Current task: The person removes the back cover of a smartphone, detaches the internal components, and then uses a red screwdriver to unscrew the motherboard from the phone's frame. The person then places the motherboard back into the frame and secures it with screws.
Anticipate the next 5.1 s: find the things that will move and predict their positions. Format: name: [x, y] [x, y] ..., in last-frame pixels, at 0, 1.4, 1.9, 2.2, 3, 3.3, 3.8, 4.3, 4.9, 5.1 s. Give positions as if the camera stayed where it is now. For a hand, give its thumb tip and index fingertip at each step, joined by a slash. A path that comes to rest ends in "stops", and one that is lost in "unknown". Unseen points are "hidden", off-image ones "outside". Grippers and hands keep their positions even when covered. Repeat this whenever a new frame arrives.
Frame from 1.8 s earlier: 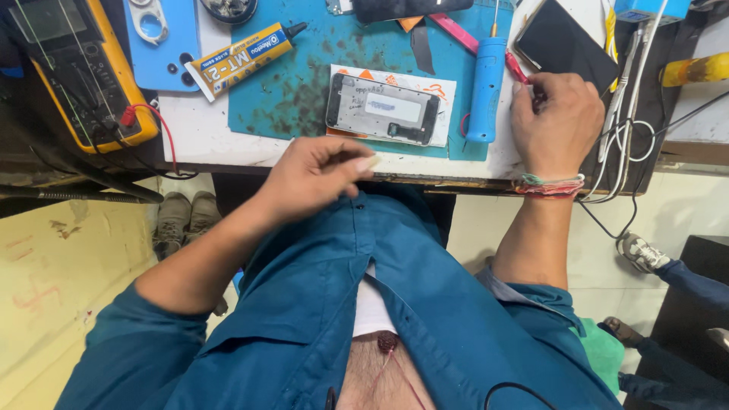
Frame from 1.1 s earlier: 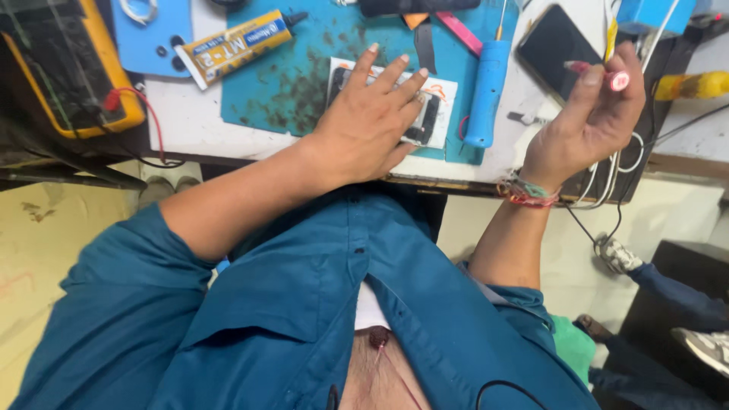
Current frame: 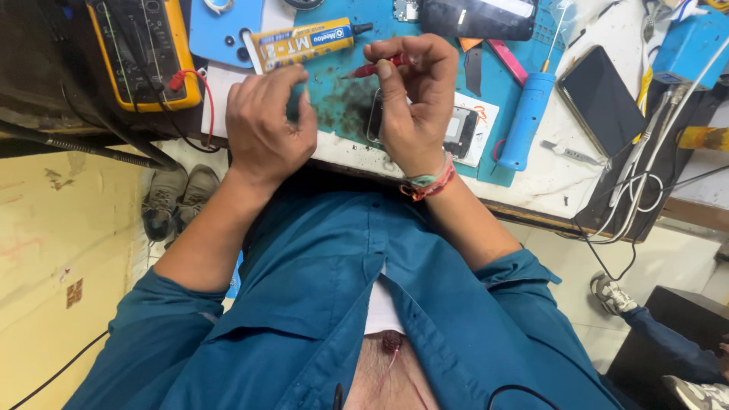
red screwdriver: [378, 66] [445, 96] [439, 106] [468, 95] [441, 90] [439, 91] [434, 93] [434, 93] [510, 64] [519, 102]
left hand: [307, 98]/[303, 77] [387, 104]/[386, 93] [397, 117]/[393, 103] [411, 153]/[406, 69] [409, 152]/[404, 70] [410, 152]/[405, 81] [409, 153]/[407, 104] stops
right hand: [385, 66]/[406, 43] [458, 95]/[491, 83] [443, 109]/[477, 89] [472, 100]/[497, 69] [433, 97]/[454, 92] [435, 93]/[476, 89] [439, 96]/[449, 87] [436, 102]/[454, 89] [482, 62]/[494, 59] [487, 90]/[488, 93]

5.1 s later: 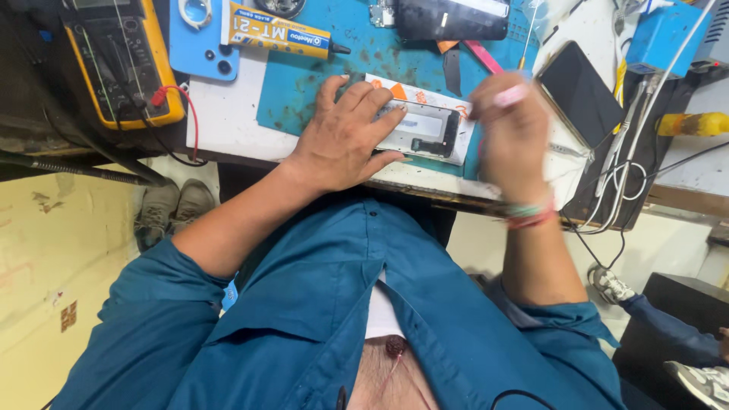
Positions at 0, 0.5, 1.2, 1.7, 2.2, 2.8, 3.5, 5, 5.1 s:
red screwdriver: [501, 105] [415, 159] [439, 110] [480, 82] [370, 19] [416, 57] [453, 106] [449, 118] [450, 118]
opened smartphone frame: [407, 125] [411, 129] [413, 109] [405, 127] stops
yellow MT-21 glue tube: [280, 33] [280, 33] [280, 33] [296, 26] [248, 39] [192, 53] stops
left hand: [398, 159]/[399, 109] [399, 163]/[405, 109] [400, 147]/[409, 87] [308, 48]/[305, 15] [271, 27]/[258, 11] [356, 86]/[349, 65] [384, 114]/[382, 106] [390, 120]/[394, 108] [391, 119]/[397, 106]
right hand: [470, 95]/[471, 97] [402, 177]/[420, 105] [419, 153]/[429, 91] [451, 81]/[465, 70] [360, 22]/outside [420, 61]/[455, 31] [452, 110]/[493, 96] [450, 123]/[484, 101] [452, 124]/[486, 102]

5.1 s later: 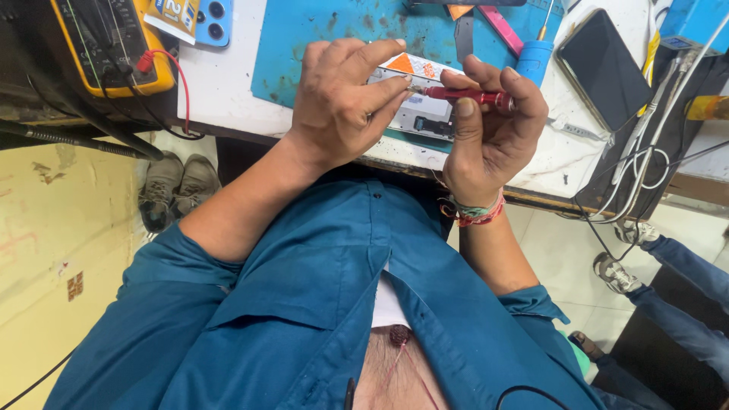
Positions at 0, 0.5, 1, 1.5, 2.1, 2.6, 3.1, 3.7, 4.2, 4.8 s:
red screwdriver: [462, 96] [465, 97] [468, 101] [445, 134] [434, 131] [430, 129] [421, 122] [415, 130] stops
left hand: [397, 96]/[404, 80] [397, 98]/[406, 81] [410, 108]/[412, 81] [399, 138]/[398, 103] [399, 132]/[394, 105] [396, 133]/[394, 104] [398, 130]/[396, 104] [403, 130]/[402, 101] stops
right hand: [464, 102]/[504, 78] [468, 104]/[509, 81] [470, 106]/[510, 83] [442, 139]/[465, 118] [429, 134]/[446, 115] [426, 132]/[440, 115] [427, 136]/[453, 140] [422, 143]/[445, 141] [416, 148]/[432, 147] [416, 139]/[441, 141]

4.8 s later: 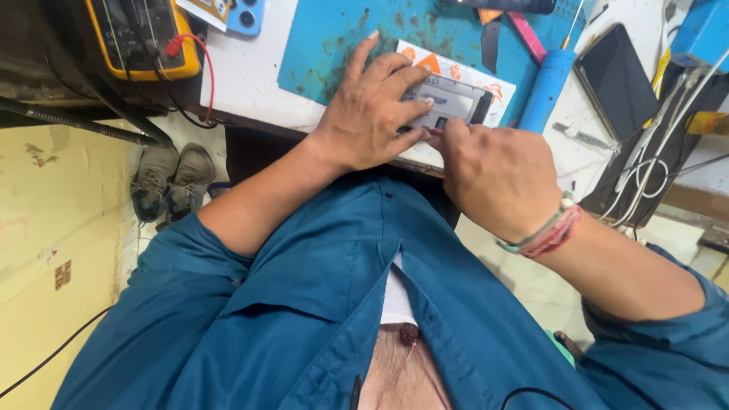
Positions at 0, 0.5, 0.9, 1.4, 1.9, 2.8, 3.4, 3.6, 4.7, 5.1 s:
red screwdriver: [435, 132] [469, 13] outside [465, 58] [470, 77] [547, 95] [544, 105] [541, 103] [519, 101] [523, 108]
opened smartphone frame: [439, 102] [433, 105] [435, 105] [435, 105] [435, 105] [442, 109] [445, 109] [444, 109] [444, 109] [442, 118]
left hand: [424, 134]/[424, 105] [407, 114]/[405, 85] [349, 58]/[329, 29] [407, 85]/[401, 71] [405, 91]/[403, 80] [427, 145]/[433, 47] [429, 141]/[433, 49] [428, 141]/[433, 49] [429, 142]/[429, 63] [429, 146]/[430, 64]
right hand: [440, 144]/[465, 147] [461, 14]/outside outside [486, 57]/[515, 24] [474, 80]/[516, 50] [549, 99]/[597, 69] [546, 105]/[584, 82] [541, 103]/[575, 80] [525, 101]/[562, 113] [521, 104]/[544, 107]

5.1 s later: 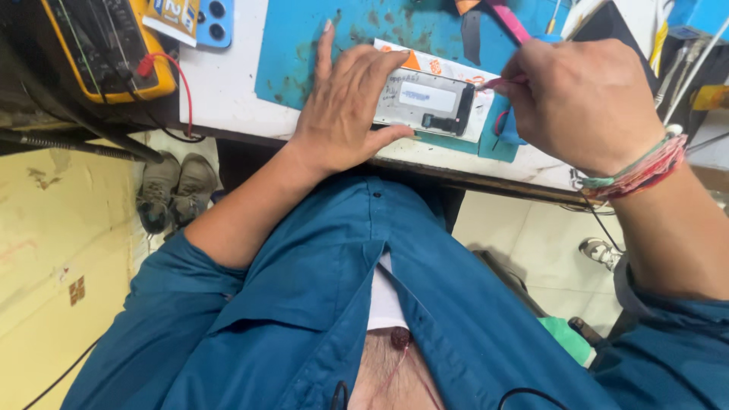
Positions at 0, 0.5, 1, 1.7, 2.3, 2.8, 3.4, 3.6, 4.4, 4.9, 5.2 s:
red screwdriver: [503, 83] [511, 75] [625, 87] [473, 59] outside outside outside [399, 21] [422, 53] [413, 57] [417, 61]
opened smartphone frame: [420, 101] [421, 96] [421, 90] [436, 94] [424, 90] stops
left hand: [412, 132]/[402, 45] [414, 130]/[405, 44] [410, 125]/[409, 42] [412, 154]/[402, 128] [324, 62]/[310, 29] [325, 63]/[311, 28] [334, 49]/[312, 14] [344, 52]/[333, 32] [384, 109]/[361, 40] [388, 120]/[371, 57] [390, 117]/[375, 68]
right hand: [500, 80]/[526, 80] [501, 75]/[529, 78] [644, 60]/[623, 73] [453, 59]/[458, 57] outside outside outside [414, 22]/outside [425, 58]/[442, 17] [420, 60]/[429, 28] [401, 61]/[417, 49]

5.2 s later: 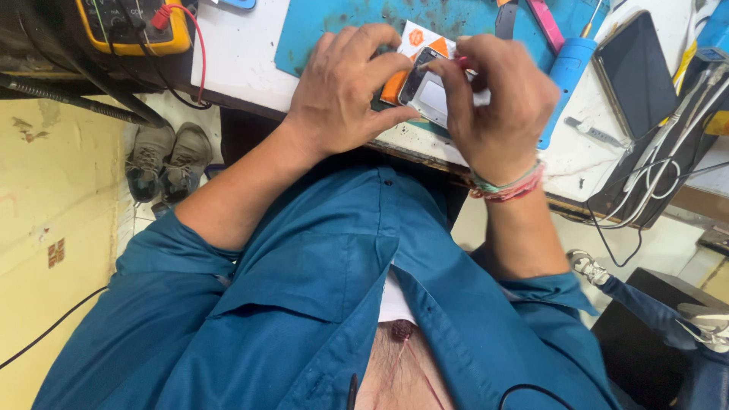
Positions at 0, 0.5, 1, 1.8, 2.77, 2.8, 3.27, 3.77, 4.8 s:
red screwdriver: [458, 64] [438, 59] hidden hidden hidden hidden hidden [426, 62] hidden
left hand: [414, 117]/[406, 65] [413, 113]/[406, 86] [413, 113]/[406, 88] [413, 117]/[409, 90] [414, 118]/[408, 89] [414, 119]/[407, 90] [412, 115]/[407, 86] [414, 113]/[409, 86] [399, 85]/[384, 73]
right hand: [441, 61]/[462, 51] [443, 63]/[481, 64] [429, 64]/[469, 53] [430, 56]/[470, 58] [426, 66]/[465, 62] [427, 66]/[468, 63] [427, 65]/[463, 66] [428, 62]/[460, 50] unknown

